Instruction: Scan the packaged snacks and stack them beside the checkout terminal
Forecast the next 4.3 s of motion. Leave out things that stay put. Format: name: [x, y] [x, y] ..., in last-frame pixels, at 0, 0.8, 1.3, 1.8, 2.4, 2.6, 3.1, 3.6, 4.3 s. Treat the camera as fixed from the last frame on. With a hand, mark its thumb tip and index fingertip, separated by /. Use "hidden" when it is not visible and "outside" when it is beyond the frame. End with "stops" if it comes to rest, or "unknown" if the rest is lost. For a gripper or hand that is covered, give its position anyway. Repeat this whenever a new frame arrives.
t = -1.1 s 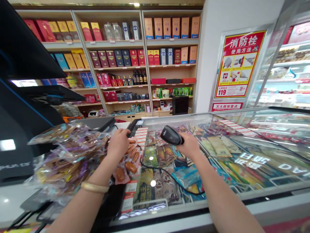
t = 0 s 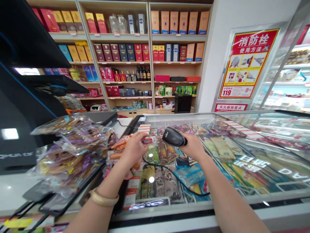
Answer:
small wrapped sausage snack: hidden hidden hidden [124, 136] [132, 130] [139, 134] [142, 141] [145, 141] [176, 157]
left hand: [146, 144]/[149, 138] [125, 139]/[126, 134] [124, 137]/[125, 132] [121, 140]/[124, 134] [131, 133]/[131, 127] [141, 136]/[141, 132] [143, 135]/[141, 145] [144, 136]/[144, 147] [126, 141]/[125, 133]

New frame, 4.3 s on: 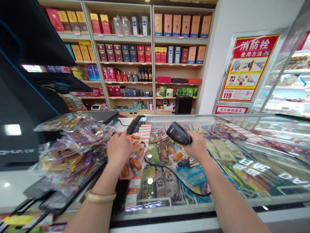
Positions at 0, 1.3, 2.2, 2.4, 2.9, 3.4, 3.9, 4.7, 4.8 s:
black handheld barcode scanner: [178, 134] [170, 144] [177, 136] [176, 136] [170, 144] [173, 139] stops
small wrapped sausage snack: hidden [151, 139] [167, 154] stops
small wrapped sausage snack: hidden hidden hidden [130, 137] [144, 140] [150, 144] [170, 160] stops
left hand: [127, 140]/[127, 132] [147, 144]/[151, 138] [128, 146]/[128, 139] [130, 140]/[130, 133] [147, 140]/[146, 134] [152, 145]/[151, 144] [152, 152]/[159, 144] [132, 144]/[133, 141] [131, 145]/[132, 141]
right hand: [184, 141]/[181, 136] [176, 149]/[173, 146] [182, 142]/[179, 138] [181, 143]/[179, 138] [177, 150]/[173, 146] [180, 145]/[176, 140] stops

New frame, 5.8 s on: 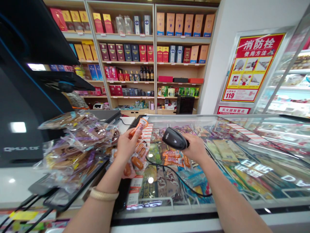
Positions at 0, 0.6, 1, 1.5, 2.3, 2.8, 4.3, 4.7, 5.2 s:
black handheld barcode scanner: [175, 139] [173, 142] [179, 134] [177, 136] [173, 143] [176, 138] [174, 142] [173, 144] [175, 138]
small wrapped sausage snack: [141, 126] [149, 137] [180, 154] [180, 154] [180, 154] [180, 154] hidden hidden hidden
small wrapped sausage snack: hidden hidden hidden hidden [149, 137] [165, 153] [169, 167] stops
small wrapped sausage snack: hidden hidden hidden hidden hidden hidden [149, 137] [151, 138] [155, 146]
left hand: [140, 130]/[140, 131] [149, 136]/[146, 136] [165, 157]/[172, 152] [130, 143]/[129, 138] [146, 140]/[148, 134] [161, 155]/[161, 153] [140, 144]/[146, 145] [142, 145]/[148, 149] [155, 150]/[157, 151]
right hand: [180, 145]/[177, 140] [180, 147]/[176, 144] [184, 141]/[182, 137] [184, 143]/[181, 138] [179, 148]/[176, 146] [183, 144]/[179, 139] [177, 148]/[177, 146] [174, 150]/[174, 147] [181, 145]/[178, 140]

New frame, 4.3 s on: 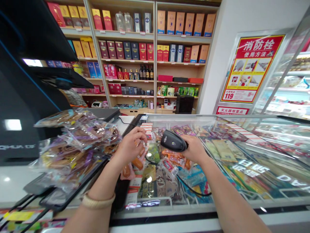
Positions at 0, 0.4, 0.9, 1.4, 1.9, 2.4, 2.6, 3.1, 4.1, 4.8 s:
small wrapped sausage snack: [149, 136] [151, 137] [155, 145] [166, 154] [166, 154] [166, 154] [166, 154] [166, 154] hidden hidden
small wrapped sausage snack: [108, 172] [108, 172] [108, 172] [108, 172] [111, 170] [117, 151] [120, 143] [144, 134] [160, 152] [165, 153]
left hand: [140, 143]/[145, 145] [142, 144]/[147, 148] [155, 149]/[157, 150] [164, 158]/[168, 146] [118, 172]/[112, 161] unknown
right hand: [177, 147]/[177, 146] [174, 150]/[174, 147] [181, 144]/[177, 140] stops

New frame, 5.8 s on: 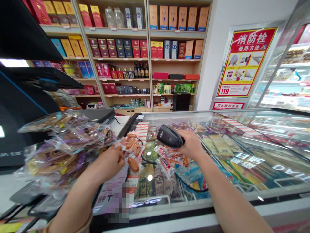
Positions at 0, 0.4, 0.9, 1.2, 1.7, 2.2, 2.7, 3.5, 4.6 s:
black handheld barcode scanner: [170, 137] [168, 139] [165, 145] [170, 136] [171, 136] [172, 134] [172, 135] [168, 140] [169, 138]
small wrapped sausage snack: [124, 150] [127, 141] [137, 144] [147, 145] [163, 148] [163, 148] [163, 148] hidden hidden
small wrapped sausage snack: [133, 164] [133, 164] [133, 164] [133, 164] [133, 164] [133, 164] [138, 152] [139, 142] hidden
right hand: [174, 143]/[172, 137] [170, 146]/[170, 139] [170, 150]/[167, 146] [173, 144]/[171, 137] [175, 143]/[173, 137] [176, 141]/[175, 137] [175, 141]/[175, 139] [173, 146]/[170, 142] [176, 144]/[172, 138]

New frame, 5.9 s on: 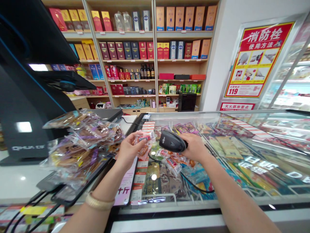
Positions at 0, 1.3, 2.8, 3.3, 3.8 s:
black handheld barcode scanner: [172, 142] [177, 137] [171, 145] [175, 139] [174, 139]
small wrapped sausage snack: hidden [144, 149] [147, 144] [164, 152] [161, 158]
left hand: [148, 140]/[142, 136] [144, 150]/[144, 146] [144, 141]/[147, 138] [159, 155]/[164, 149] [146, 155]/[146, 152]
right hand: [179, 147]/[174, 143] [181, 142]/[179, 137] [178, 151]/[174, 148] [180, 145]/[177, 141] [179, 146]/[176, 141]

